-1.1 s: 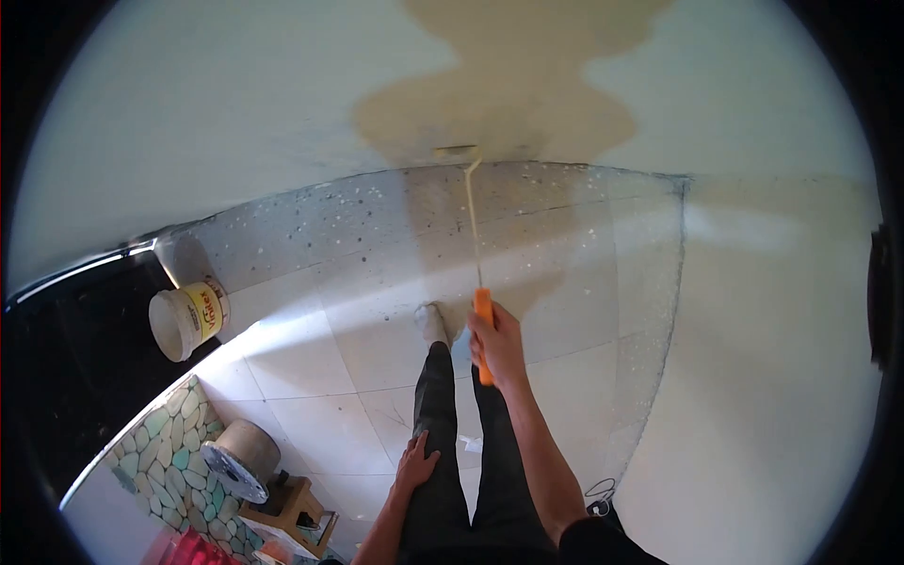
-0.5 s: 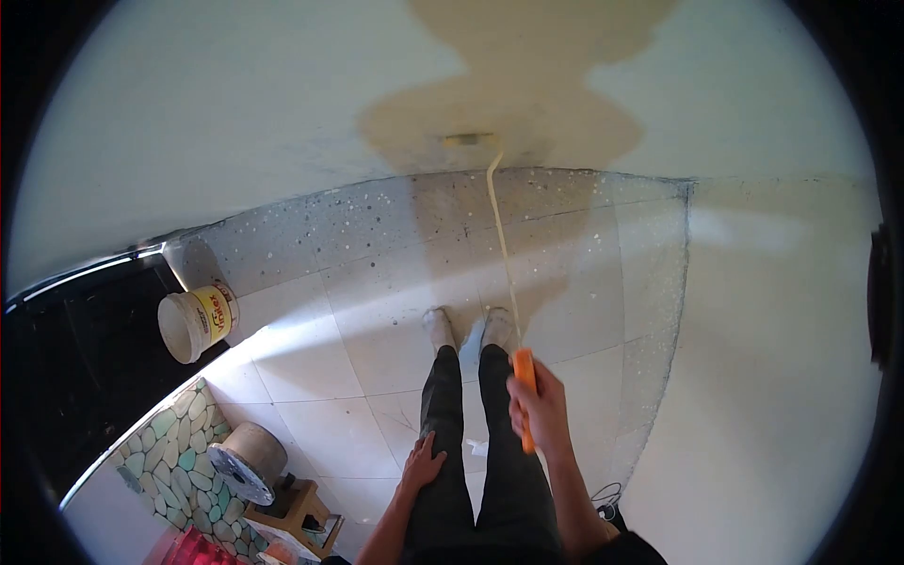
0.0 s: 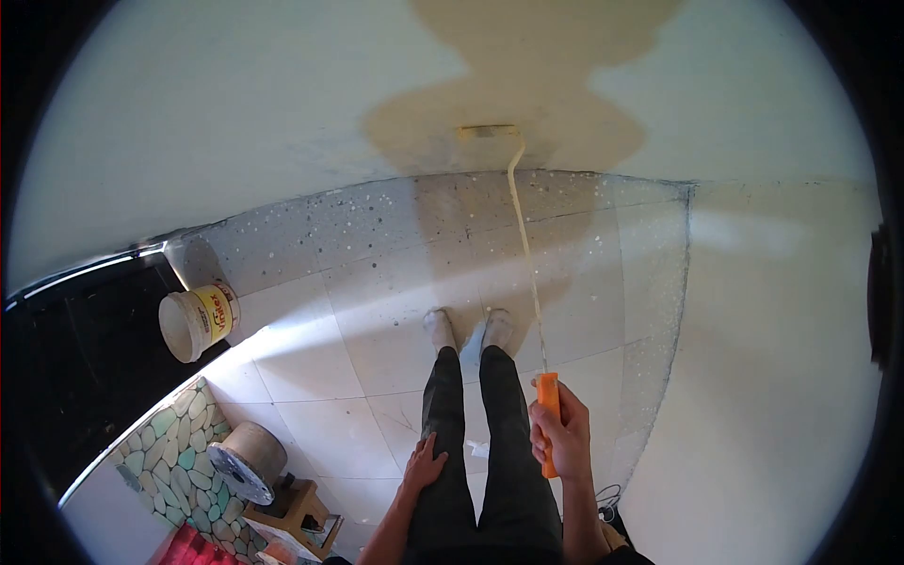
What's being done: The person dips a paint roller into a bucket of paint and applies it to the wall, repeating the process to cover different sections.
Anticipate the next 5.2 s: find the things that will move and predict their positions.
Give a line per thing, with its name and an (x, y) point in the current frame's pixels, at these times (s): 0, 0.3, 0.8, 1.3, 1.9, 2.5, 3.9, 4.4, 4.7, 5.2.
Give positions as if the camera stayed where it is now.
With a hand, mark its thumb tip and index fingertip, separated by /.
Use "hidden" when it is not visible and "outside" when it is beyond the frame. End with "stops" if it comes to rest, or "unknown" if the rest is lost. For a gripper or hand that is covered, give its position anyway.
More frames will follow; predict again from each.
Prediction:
paint roller with orange handle: (534, 290) (516, 260) (536, 266) (572, 264) (591, 265) (596, 264) (577, 263) (561, 234) (553, 255) (544, 266)
right hand: (534, 399)/(530, 384) (517, 330)/(512, 324) (534, 329)/(534, 332) (568, 332)/(563, 325) (596, 335)/(588, 326) (603, 338)/(596, 327) (580, 329)/(575, 322) (563, 264)/(561, 267) (553, 302)/(549, 305) (547, 338)/(543, 329)

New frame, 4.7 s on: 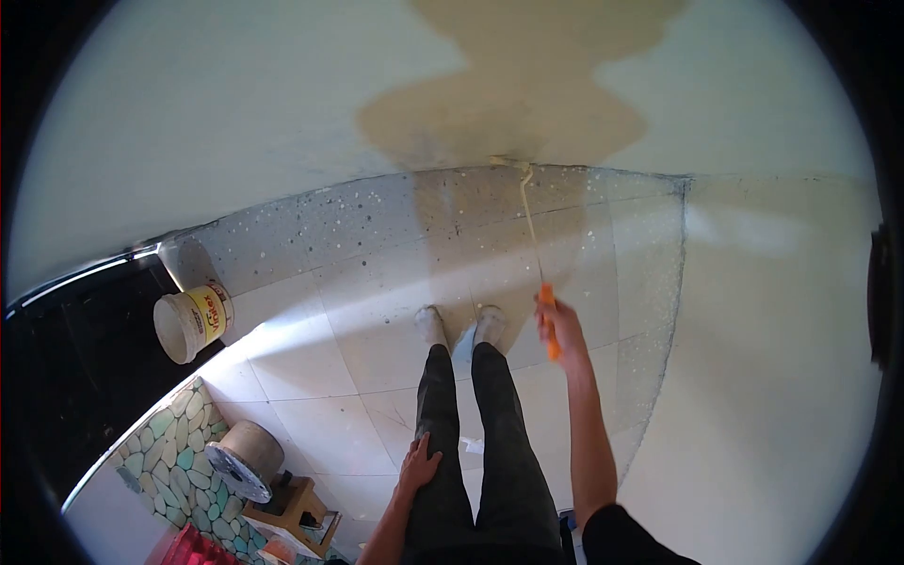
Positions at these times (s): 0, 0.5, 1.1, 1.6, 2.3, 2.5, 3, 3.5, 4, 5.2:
paint roller with orange handle: (538, 254) (526, 268) (513, 282) (488, 246) (483, 246) (479, 232) (474, 242) (492, 252) (496, 250) (462, 256)
right hand: (538, 303)/(534, 306) (528, 343)/(525, 333) (508, 390)/(508, 374) (486, 292)/(484, 290) (479, 290)/(479, 286) (475, 269)/(476, 269) (470, 285)/(472, 286) (489, 309)/(490, 301) (495, 304)/(495, 295) (458, 319)/(461, 311)

